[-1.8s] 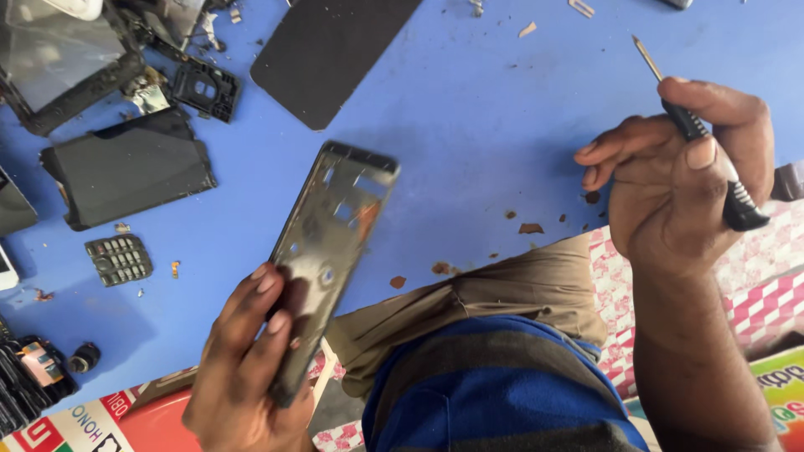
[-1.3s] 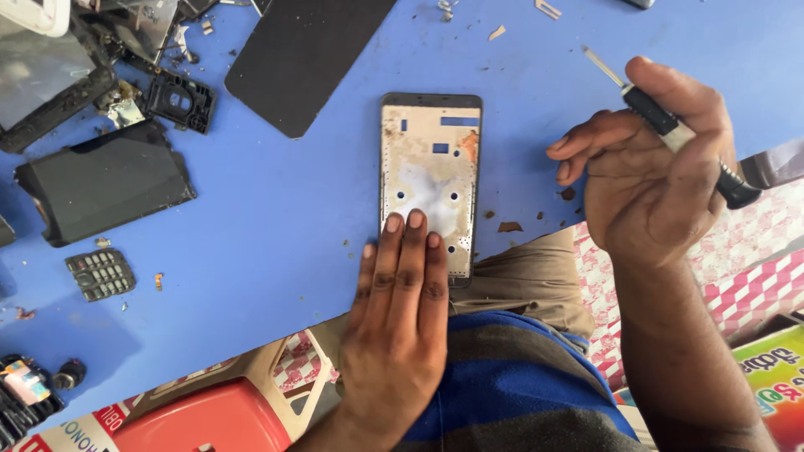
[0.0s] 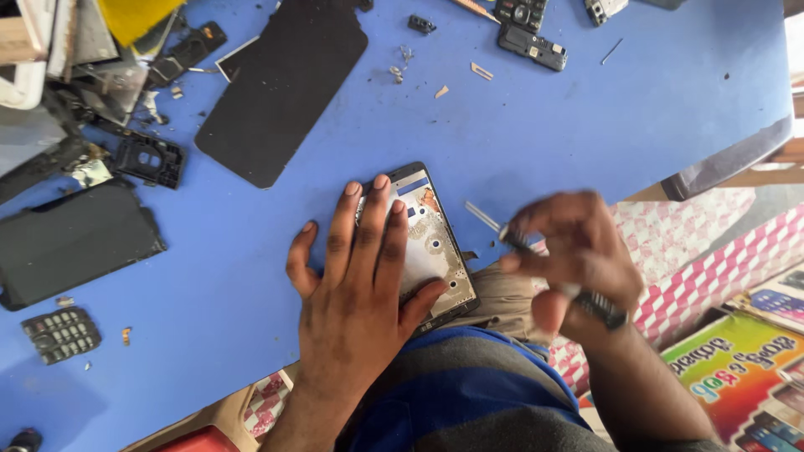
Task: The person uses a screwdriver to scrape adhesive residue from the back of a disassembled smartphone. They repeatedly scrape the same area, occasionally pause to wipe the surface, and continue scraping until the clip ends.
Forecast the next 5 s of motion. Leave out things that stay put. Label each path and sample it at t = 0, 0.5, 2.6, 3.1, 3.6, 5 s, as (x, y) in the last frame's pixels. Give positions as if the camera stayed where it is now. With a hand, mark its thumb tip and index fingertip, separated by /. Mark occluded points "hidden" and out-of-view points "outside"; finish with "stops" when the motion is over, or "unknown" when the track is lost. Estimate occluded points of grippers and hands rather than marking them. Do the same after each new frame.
disassembled smartphone frame with metal plate: (417, 249) (415, 250) hidden hidden (421, 238) (411, 266)
black and white screwdriver: (546, 266) (498, 291) hidden hidden hidden hidden
left hand: (448, 280)/(394, 210) (449, 276)/(390, 203) (394, 208)/(375, 158) unknown
right hand: (529, 311)/(500, 253) (473, 277)/(476, 259) unknown

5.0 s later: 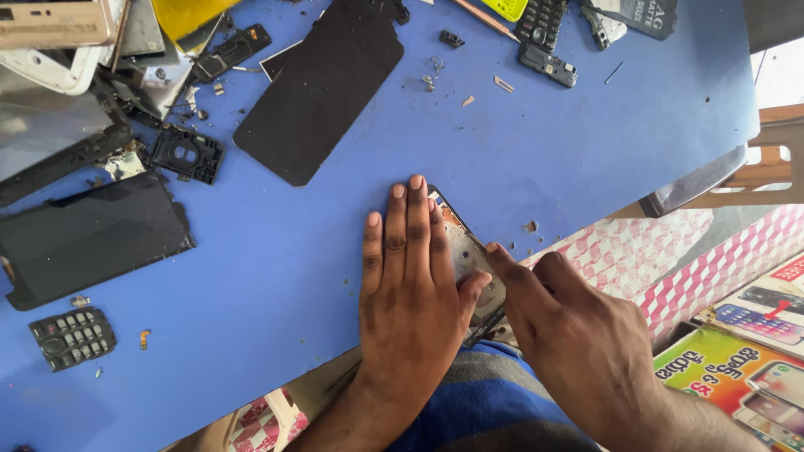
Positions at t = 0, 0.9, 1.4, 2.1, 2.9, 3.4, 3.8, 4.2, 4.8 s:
left hand: (486, 276)/(428, 202) (476, 265)/(433, 198) stops
right hand: (508, 300)/(494, 247) (515, 279)/(479, 229) (511, 283)/(485, 235) (520, 289)/(480, 233) (507, 276)/(480, 230) (516, 265)/(484, 225) (512, 274)/(483, 232) (511, 262)/(484, 224) (500, 283)/(482, 229)

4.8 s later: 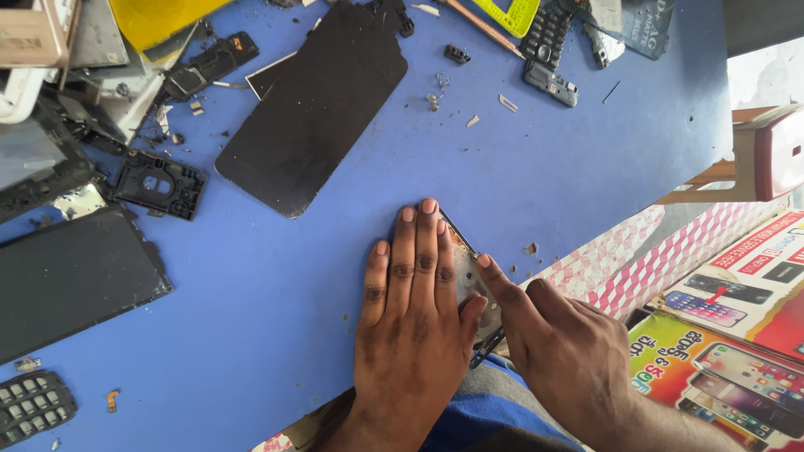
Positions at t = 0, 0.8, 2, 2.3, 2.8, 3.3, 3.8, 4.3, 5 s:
black and white screwdriver: hidden hidden hidden hidden hidden hidden hidden (527, 259) (530, 288)
right hand: (502, 310)/(487, 258) (496, 287)/(471, 253) (496, 310)/(481, 251) (504, 301)/(479, 250) (507, 287)/(484, 254) (496, 302)/(480, 250) (499, 296)/(476, 247) (505, 272)/(475, 246) (502, 286)/(480, 249)

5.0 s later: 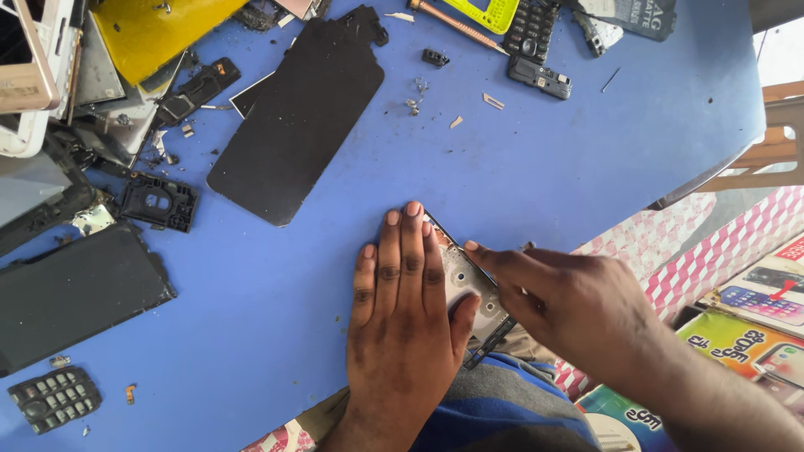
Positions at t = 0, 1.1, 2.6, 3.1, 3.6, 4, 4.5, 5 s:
black and white screwdriver: (523, 289) (524, 269) hidden hidden hidden hidden hidden hidden
right hand: (494, 287)/(471, 250) (497, 277)/(470, 246) (487, 288)/(470, 251) (489, 308)/(463, 248) (495, 328)/(460, 246) (485, 330)/(459, 250) (479, 330)/(456, 248) (501, 301)/(485, 263)

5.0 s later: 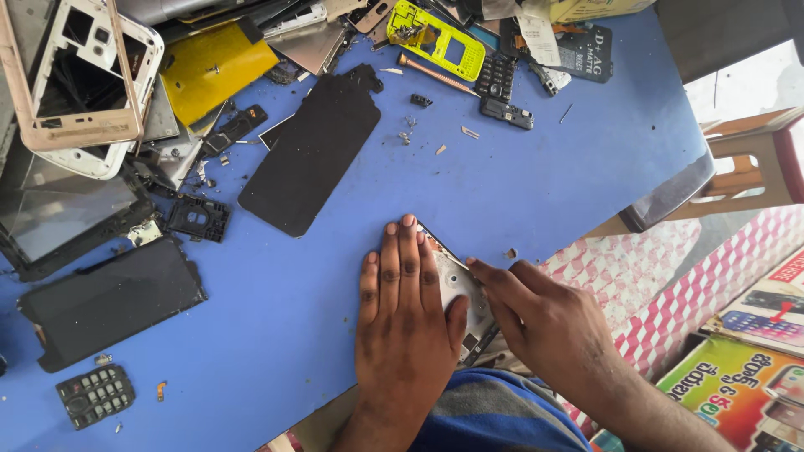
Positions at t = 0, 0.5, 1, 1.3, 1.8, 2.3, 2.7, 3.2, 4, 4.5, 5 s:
black and white screwdriver: hidden hidden hidden hidden hidden hidden hidden hidden (547, 284) (591, 251) (526, 281)
left hand: (464, 292)/(416, 235) (464, 291)/(417, 235) (464, 278)/(410, 230) (468, 277)/(408, 227) (467, 277)/(410, 231) (466, 279)/(412, 233) (459, 280)/(411, 232) (455, 279)/(411, 231) (469, 283)/(412, 230) (447, 279)/(425, 240) (471, 304)/(422, 233)
right hand: (492, 298)/(475, 264) (491, 299)/(463, 252) (505, 315)/(470, 255) (500, 296)/(463, 252) (498, 294)/(466, 256) (504, 304)/(462, 257) (495, 304)/(462, 264) (484, 302)/(457, 267) (532, 297)/(505, 280) (627, 225)/(575, 258) (496, 280)/(501, 259)

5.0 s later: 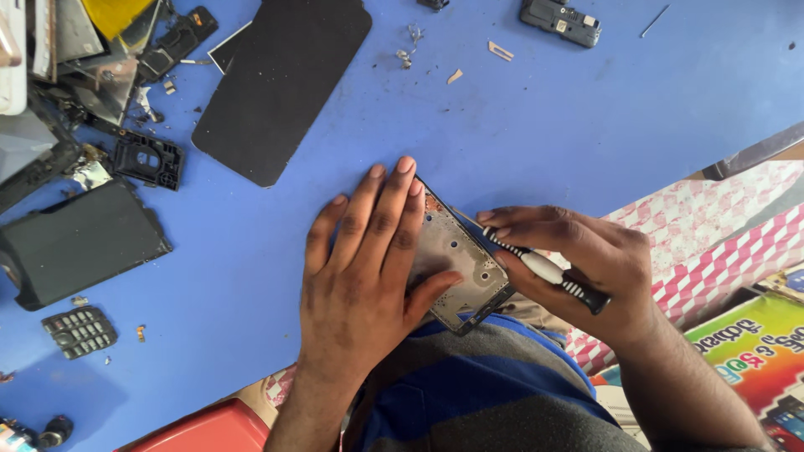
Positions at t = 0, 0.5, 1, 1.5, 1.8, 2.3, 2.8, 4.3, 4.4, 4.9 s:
black and white screwdriver: (533, 260) (510, 276) (512, 285) (517, 263) (507, 252) (500, 204) (507, 196) hidden (508, 237) (532, 206)
left hand: (463, 275)/(414, 186) (462, 275)/(418, 186) (462, 280)/(423, 190) (462, 282)/(424, 192) (463, 279)/(422, 191) (477, 268)/(419, 187) (479, 262)/(426, 190) (477, 259)/(423, 187) (480, 263)/(424, 186) (481, 268)/(424, 187)
right hand: (497, 252)/(505, 230) (478, 257)/(485, 245) (483, 277)/(480, 261) (513, 278)/(483, 248) (541, 300)/(484, 228) (481, 232)/(491, 211) (493, 217)/(484, 195) (515, 291)/(487, 231) (518, 281)/(497, 230) (507, 220)/(512, 201)

